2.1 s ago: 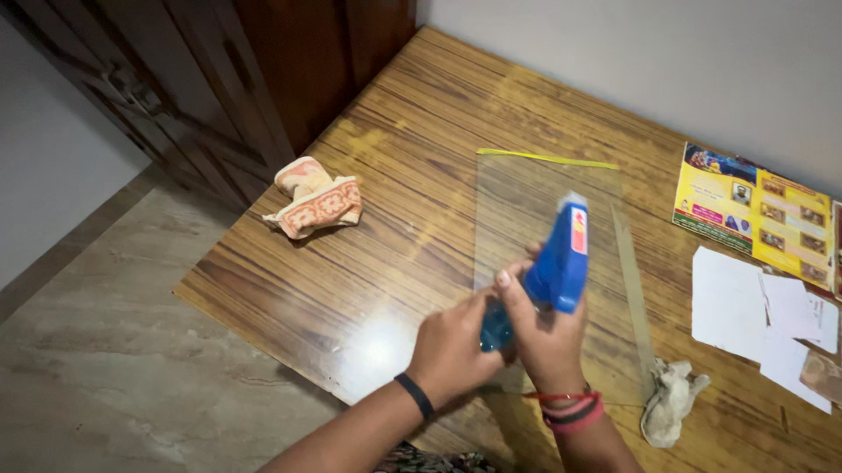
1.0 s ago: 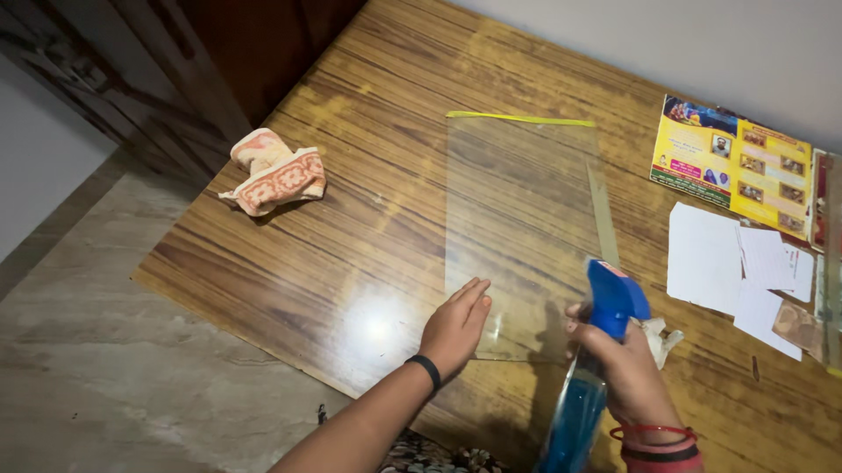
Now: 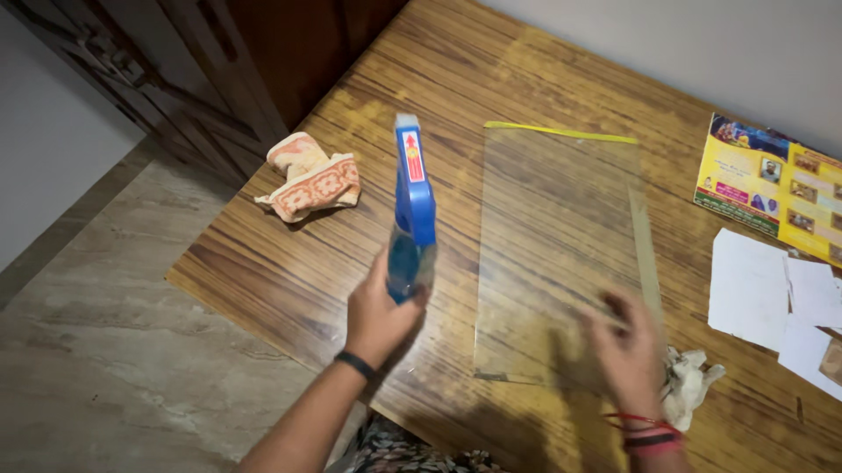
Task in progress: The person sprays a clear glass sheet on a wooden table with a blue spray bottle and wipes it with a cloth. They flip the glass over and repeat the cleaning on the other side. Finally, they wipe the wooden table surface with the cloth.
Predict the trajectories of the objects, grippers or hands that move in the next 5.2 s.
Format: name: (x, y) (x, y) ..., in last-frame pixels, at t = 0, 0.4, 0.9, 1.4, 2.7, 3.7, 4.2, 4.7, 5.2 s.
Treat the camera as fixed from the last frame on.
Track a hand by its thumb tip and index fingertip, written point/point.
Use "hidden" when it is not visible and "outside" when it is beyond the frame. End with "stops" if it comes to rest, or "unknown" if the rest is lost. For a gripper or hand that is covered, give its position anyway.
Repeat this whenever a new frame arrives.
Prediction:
blue spray bottle: (412, 243) (398, 221) (392, 205) stops
off-white wiping cloth: (687, 384) (678, 389) (600, 311) (586, 263) (521, 228) (501, 120) (605, 137) (610, 304) (589, 163)
left hand: (424, 289)/(398, 241) (406, 265)/(381, 225) (443, 325)/(385, 298) (499, 349)/(473, 278) (502, 339)/(479, 274) (505, 339)/(483, 273) (504, 340)/(488, 275) (509, 338)/(490, 272) (512, 336)/(493, 272)
right hand: (586, 312)/(603, 289) (672, 387)/(688, 385) (591, 337)/(600, 329) (549, 310)/(549, 276) (516, 299)/(503, 283) (485, 178)/(485, 141) (593, 163)/(614, 139) (584, 349)/(608, 302) (558, 183)/(591, 161)

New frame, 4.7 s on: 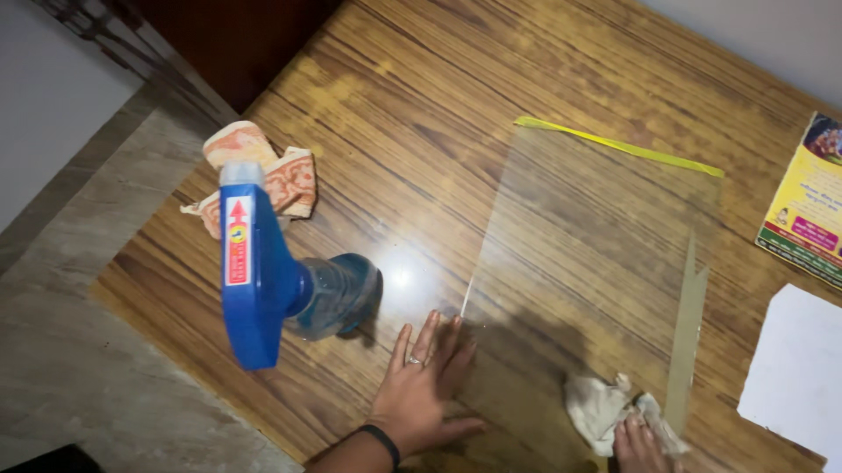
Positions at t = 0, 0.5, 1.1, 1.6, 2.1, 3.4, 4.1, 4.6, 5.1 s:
off-white wiping cloth: (618, 410) (623, 217) (572, 232) (518, 307) outside (515, 292) (470, 339) (479, 252) (491, 215)
left hand: (480, 428)/(470, 340) (485, 426)/(475, 339) (489, 420)/(471, 323) (492, 419)/(471, 321) outside/(503, 420) (443, 465)/(447, 378) (444, 457)/(444, 378) (446, 452)/(450, 369) (451, 448)/(453, 365)
right hand: (580, 436)/(623, 385) (586, 215)/(638, 187) (556, 241)/(582, 191) (493, 335)/(505, 280) outside/(536, 441) (474, 332)/(502, 285) (449, 386)/(455, 345) (480, 262)/(486, 256) (502, 235)/(507, 223)

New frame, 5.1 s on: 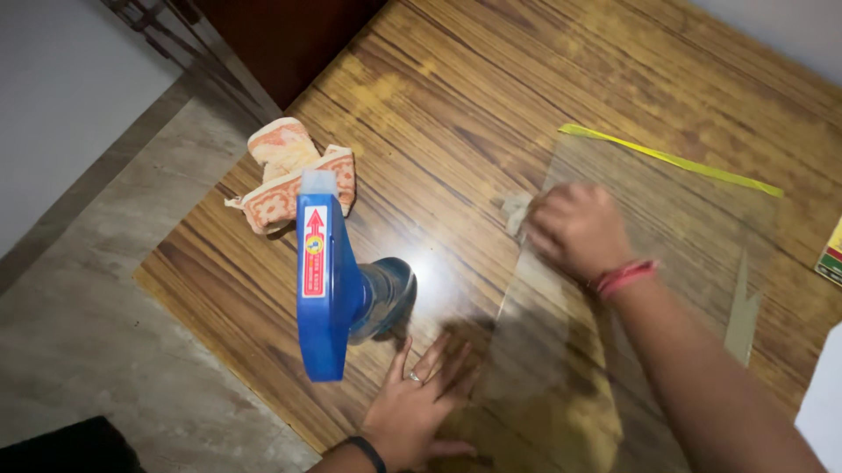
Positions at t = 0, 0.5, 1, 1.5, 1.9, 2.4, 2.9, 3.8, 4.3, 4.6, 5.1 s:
off-white wiping cloth: (521, 214) (547, 192) outside outside outside outside outside (816, 318) outside outside (732, 438)
left hand: (472, 451)/(477, 366) (472, 448)/(476, 364) (455, 426)/(454, 364) (458, 452)/(463, 382) (456, 448)/(461, 378) (530, 468)/(532, 393) outside/(587, 410) outside/(591, 409) outside/(594, 414) (499, 425)/(478, 357) (484, 420)/(474, 360)
right hand: (532, 234)/(538, 223) (532, 213)/(538, 207) outside/(459, 468) outside outside outside (736, 421)/(739, 421) (755, 294)/(770, 280) outside outside (698, 397)/(697, 382)

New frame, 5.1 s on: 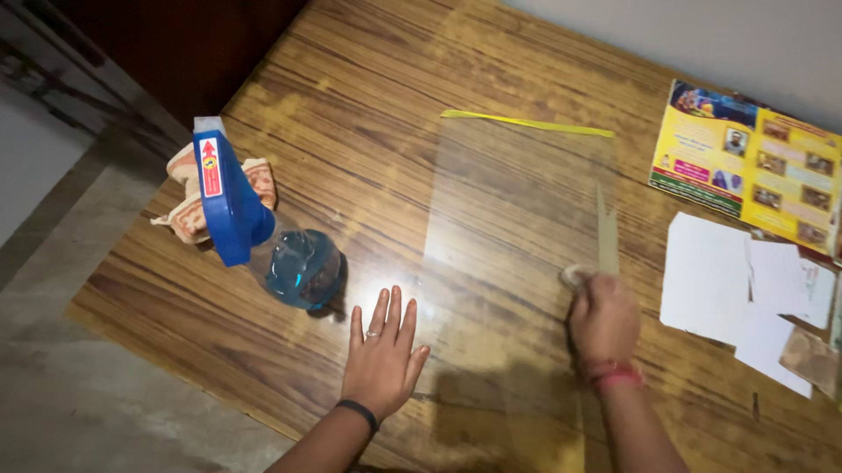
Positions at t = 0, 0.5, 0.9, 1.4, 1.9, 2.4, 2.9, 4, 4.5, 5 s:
clear glass sheet with taped edges: (518, 263) (518, 263) (518, 263) (518, 263) (527, 261) (534, 256) (561, 267) outside (725, 406) (580, 384)
off-white wiping cloth: (576, 277) (493, 274) (501, 292) (614, 369) (730, 448) stops
left hand: (425, 347)/(409, 300) (416, 341)/(412, 295) (413, 334)/(415, 293) (469, 321)/(434, 279) (469, 295)/(430, 268) (461, 286)/(445, 275) (453, 272)/(461, 272) outside/(505, 43) (476, 243)/(457, 240) (406, 331)/(406, 254)
right hand: (581, 289)/(579, 278) (504, 295)/(494, 284) (452, 302)/(438, 286) (677, 389)/(705, 371) (591, 316)/(628, 323) (623, 295)/(626, 321) (697, 300)/(683, 332) outside outside (760, 449)/(783, 453)

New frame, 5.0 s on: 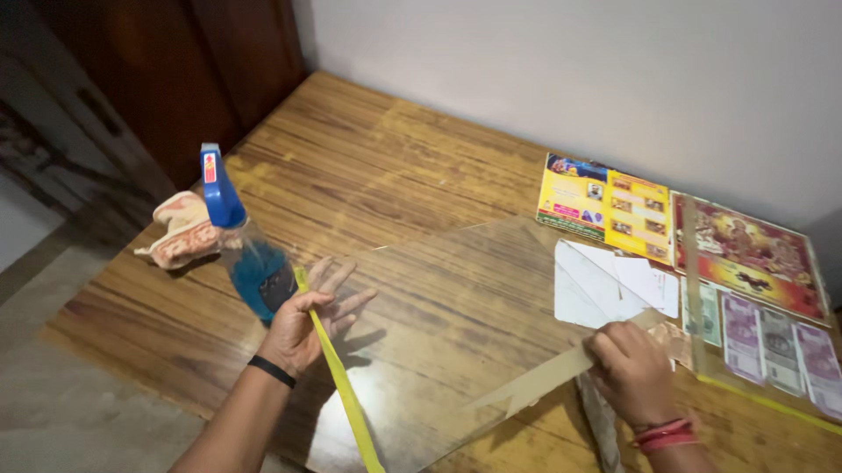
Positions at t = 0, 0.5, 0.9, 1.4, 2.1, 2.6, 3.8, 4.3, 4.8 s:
clear glass sheet with taped edges: (467, 335) (448, 336) (439, 329) (432, 331) (438, 338) stops
left hand: (329, 297)/(333, 254) (314, 317)/(308, 270) (311, 309)/(307, 289) (315, 326)/(300, 318) (308, 327)/(305, 323) (305, 325)/(296, 315) (313, 315)/(298, 327) (331, 299)/(310, 322) (345, 307)/(302, 321)
right hand: (589, 355)/(595, 347) (546, 344)/(556, 342) (525, 355)/(525, 342) (517, 367)/(506, 346) (529, 362)/(509, 339) (530, 363)/(513, 344) (527, 374)/(505, 346) stops

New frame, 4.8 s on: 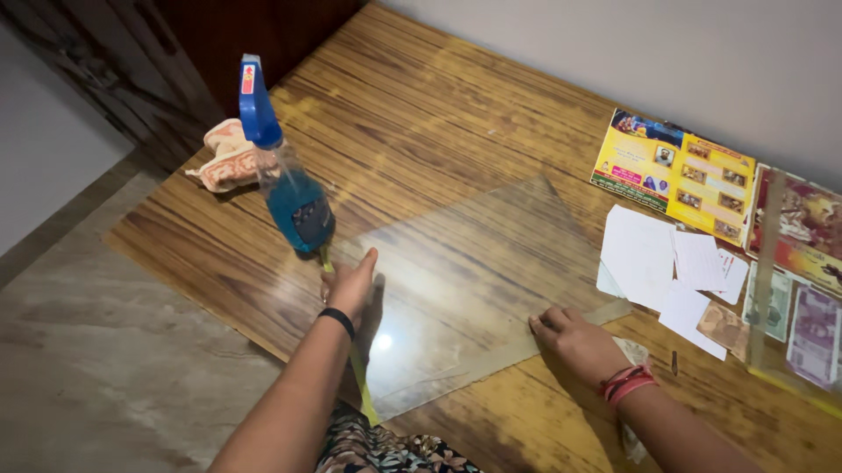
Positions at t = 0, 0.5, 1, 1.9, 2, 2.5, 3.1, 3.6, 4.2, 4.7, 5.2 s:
blue spray bottle: (283, 173) (283, 173) (273, 202) (315, 319) (323, 314) (324, 290) (195, 207) (213, 110) (238, 112) stops
off-white wiping cloth: (633, 360) (633, 360) (633, 360) (633, 360) (633, 360) (633, 360) (633, 360) (613, 377) (538, 331) (373, 360) (415, 318)
left hand: (377, 251)/(334, 258) (302, 241)/(244, 199) (264, 249)/(282, 198) (268, 335)/(291, 312) (279, 329)/(302, 308) (298, 321)/(320, 297) (240, 291)/(273, 262) (308, 190)/(301, 166) (308, 224)/(247, 197) (343, 319)/(329, 272) (347, 302)/(330, 261)
right hand: (549, 345)/(532, 319) (444, 328)/(461, 296) (257, 199)/(315, 159) (391, 324)/(399, 326) (408, 321)/(411, 321) (427, 307)/(429, 306) (395, 331)/(412, 310) (596, 390)/(622, 389) (544, 318)/(563, 309) (356, 388)/(359, 350) (405, 341)/(402, 314)

